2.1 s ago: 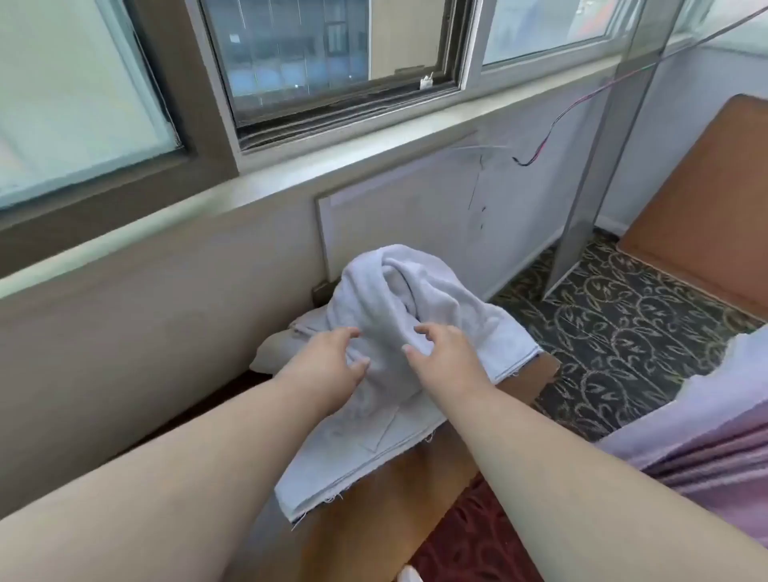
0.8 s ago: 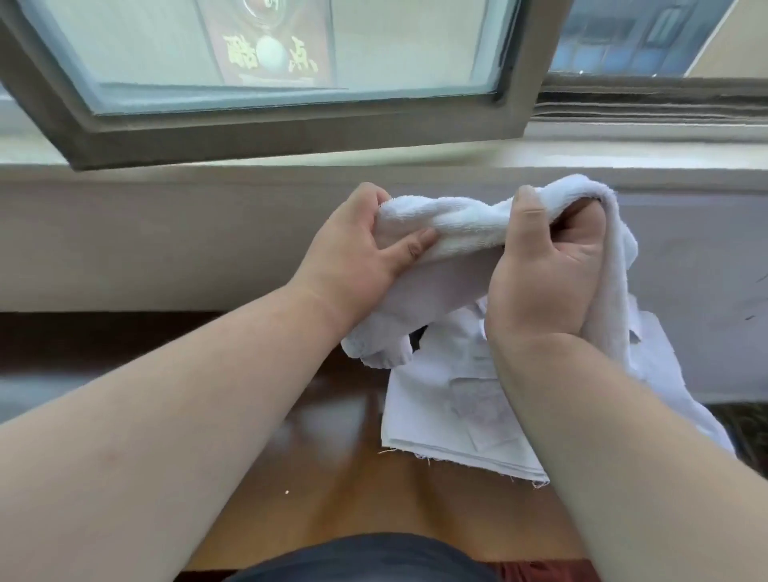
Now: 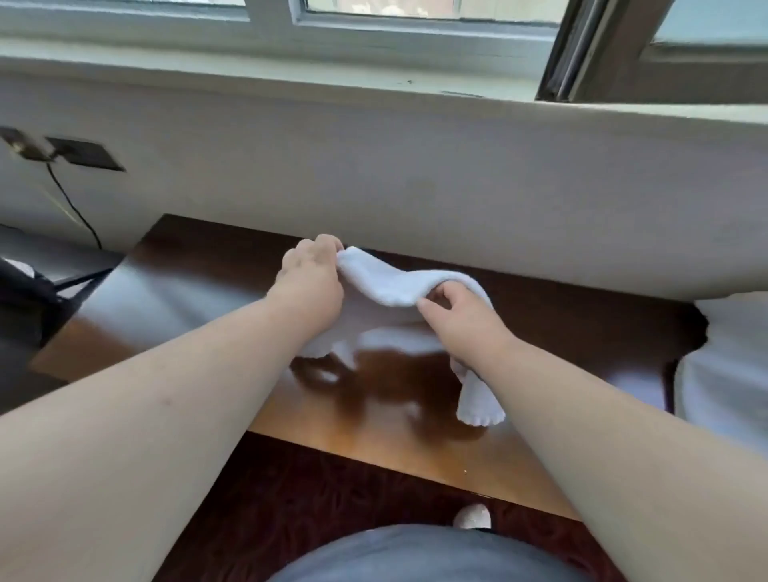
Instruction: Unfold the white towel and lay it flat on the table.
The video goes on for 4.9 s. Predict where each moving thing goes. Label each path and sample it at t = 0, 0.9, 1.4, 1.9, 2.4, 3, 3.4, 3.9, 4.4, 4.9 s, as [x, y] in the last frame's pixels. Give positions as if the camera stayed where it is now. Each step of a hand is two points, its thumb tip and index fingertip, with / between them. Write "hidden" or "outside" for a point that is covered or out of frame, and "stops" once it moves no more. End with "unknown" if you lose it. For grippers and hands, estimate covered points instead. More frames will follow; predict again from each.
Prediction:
white terry towel: [394, 300] [369, 295] [410, 345] [402, 309] [437, 346] [455, 366] [418, 340] [391, 310] [332, 320] [354, 302]
left hand: [327, 276]/[337, 255] [401, 323]/[427, 294] [451, 326]/[468, 311] [448, 253]/[459, 258] [498, 277]/[500, 264] [491, 355]/[515, 318] [406, 347]/[405, 317] [294, 291]/[300, 288] [285, 301]/[281, 296] [275, 239]/[285, 224]
right hand: [419, 298]/[423, 302] [446, 361]/[473, 387] [471, 350]/[470, 332] [440, 362]/[445, 361] [525, 408]/[530, 408] [555, 450]/[592, 446] [458, 397]/[467, 390] [341, 287]/[332, 280] [314, 286]/[311, 282] [300, 292]/[308, 276]

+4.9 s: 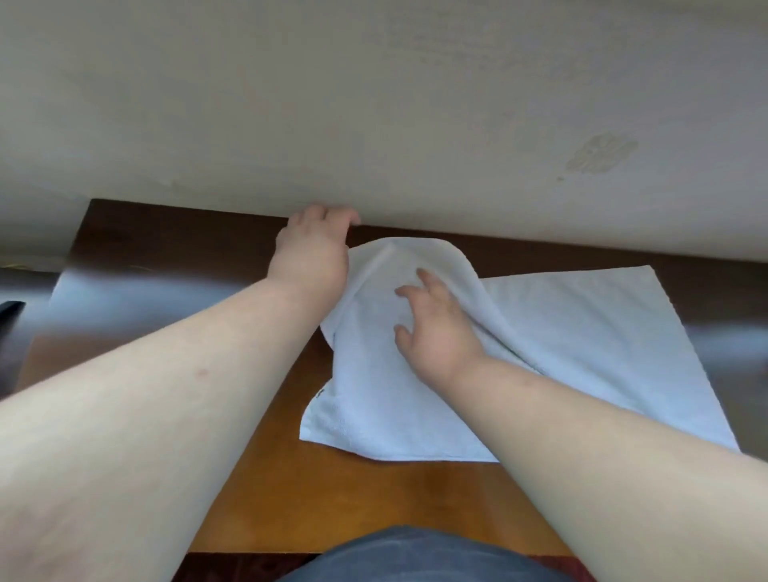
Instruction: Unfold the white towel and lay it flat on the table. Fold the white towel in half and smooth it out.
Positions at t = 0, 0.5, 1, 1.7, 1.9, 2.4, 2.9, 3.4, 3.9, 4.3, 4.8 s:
white terry towel: [504, 348] [498, 357] [475, 361] [477, 380] [458, 379] [468, 365] [596, 402] [616, 404] [594, 399] [601, 397] [624, 420]
left hand: [337, 247]/[347, 218] [353, 287]/[346, 255] [347, 319]/[341, 288] [342, 316]/[334, 273] [408, 327]/[394, 284] [535, 359]/[530, 312] [680, 365]/[661, 302] [693, 345]/[677, 300] [661, 291]/[671, 277] [666, 292]/[670, 294] [669, 264]/[673, 267]
right hand: [396, 329]/[396, 296] [357, 474]/[347, 397] [318, 496]/[324, 468] [419, 354]/[416, 326] [511, 328]/[528, 296] [602, 346]/[620, 320] [670, 439]/[695, 402] [686, 454]/[711, 416] [742, 461]/[752, 441] [724, 466]/[745, 482] [741, 495]/outside

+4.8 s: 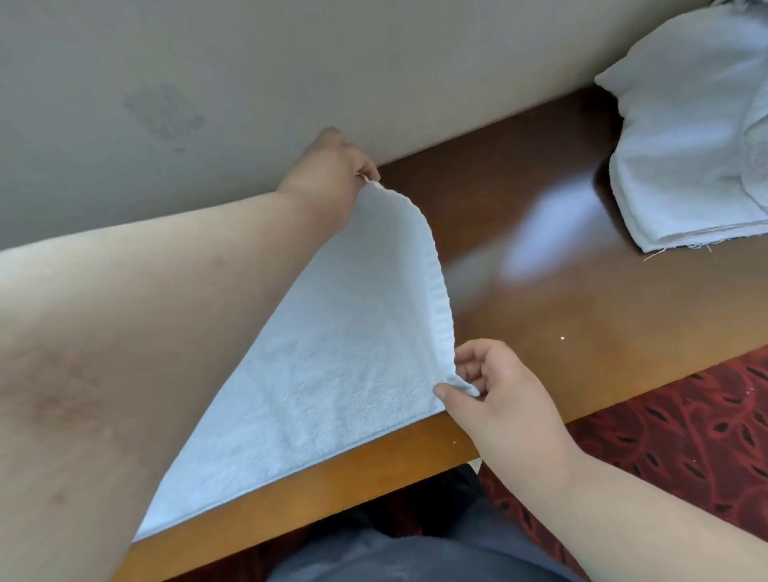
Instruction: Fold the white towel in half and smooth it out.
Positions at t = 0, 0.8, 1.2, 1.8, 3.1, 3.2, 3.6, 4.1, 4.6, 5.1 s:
white terry towel: [318, 360] [95, 426] [79, 415] [132, 401] [157, 421] [162, 404] [172, 401] [201, 397] [188, 400] [188, 383]
left hand: [352, 174]/[364, 174] [48, 273]/[50, 260] outside [20, 349]/[15, 335] [195, 358]/[214, 326] [168, 361]/[174, 325] [129, 396]/[132, 366] [79, 346]/[71, 326] [60, 331]/[53, 337] [52, 319]/[40, 322]
right hand: [434, 387]/[449, 364] outside outside [25, 579]/[38, 567] [181, 419]/[200, 391] [200, 396]/[206, 358] [194, 385]/[224, 347] [238, 286]/[248, 268] [233, 282]/[241, 264] [232, 250]/[247, 244]

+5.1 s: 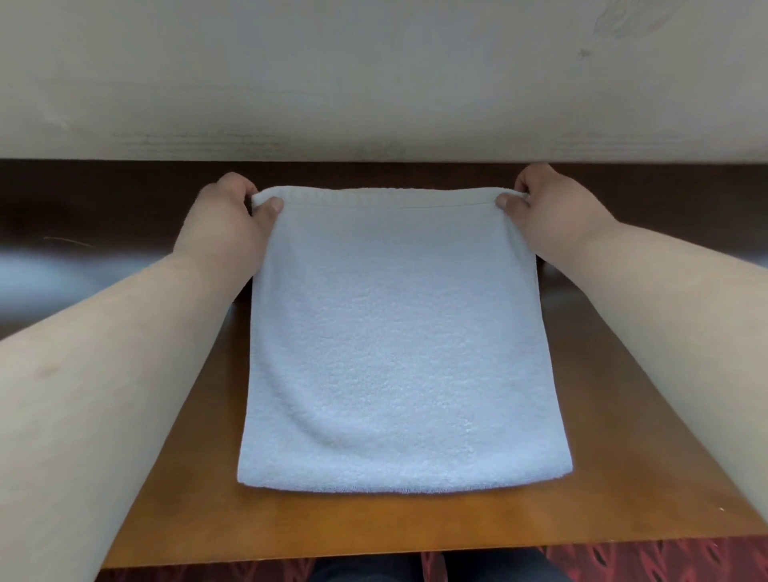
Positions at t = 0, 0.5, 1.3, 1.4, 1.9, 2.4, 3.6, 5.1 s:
white terry towel: [400, 330] [402, 333] [415, 393] [421, 404] [436, 465] outside [401, 324] [405, 321]
left hand: [275, 199]/[253, 197] [377, 417]/[364, 352] [285, 497]/[272, 481] [276, 486]/[272, 471] [276, 578]/[268, 527] [251, 571]/[263, 551] [269, 293]/[255, 298] [345, 308]/[335, 250]
right hand: [504, 196]/[523, 195] [431, 393]/[442, 330] [538, 485]/[538, 458] [546, 470]/[541, 450] [555, 553]/[564, 512] [611, 556]/[609, 556] [539, 317]/[563, 309] [480, 310]/[513, 262]

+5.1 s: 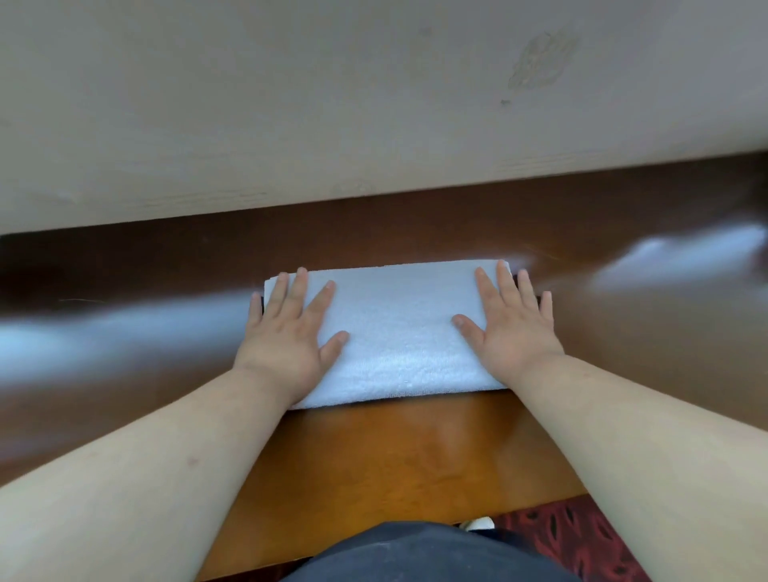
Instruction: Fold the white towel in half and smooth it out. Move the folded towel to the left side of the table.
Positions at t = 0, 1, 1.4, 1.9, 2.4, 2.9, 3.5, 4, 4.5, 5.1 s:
white terry towel: [396, 330] [391, 347] [227, 322] [172, 277] [153, 275] [150, 275] [162, 277] stops
left hand: [342, 328]/[326, 279] [257, 341]/[244, 350] [62, 325]/[70, 296] [36, 285]/[44, 255] [84, 294]/[75, 251] [109, 302]/[95, 256] [622, 388]/[567, 288] outside outside outside
right hand: [456, 314]/[479, 270] [483, 290]/[479, 303] [347, 264]/[334, 264] [275, 270]/[280, 222] [216, 270]/[222, 222] [197, 289]/[221, 239] outside outside outside outside

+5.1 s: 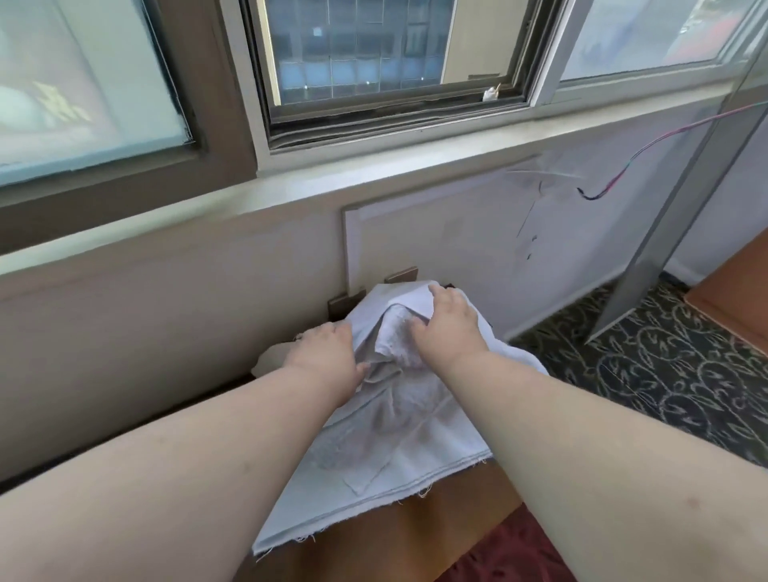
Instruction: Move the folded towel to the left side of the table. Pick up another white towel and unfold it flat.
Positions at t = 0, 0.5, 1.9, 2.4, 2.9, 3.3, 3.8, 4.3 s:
white frayed cloth: [391, 318] [393, 308] outside outside outside outside outside outside
left hand: [367, 360]/[343, 326] [363, 283]/[355, 299] unknown
right hand: [418, 317]/[436, 285] [428, 281]/[413, 282] outside outside outside outside outside outside

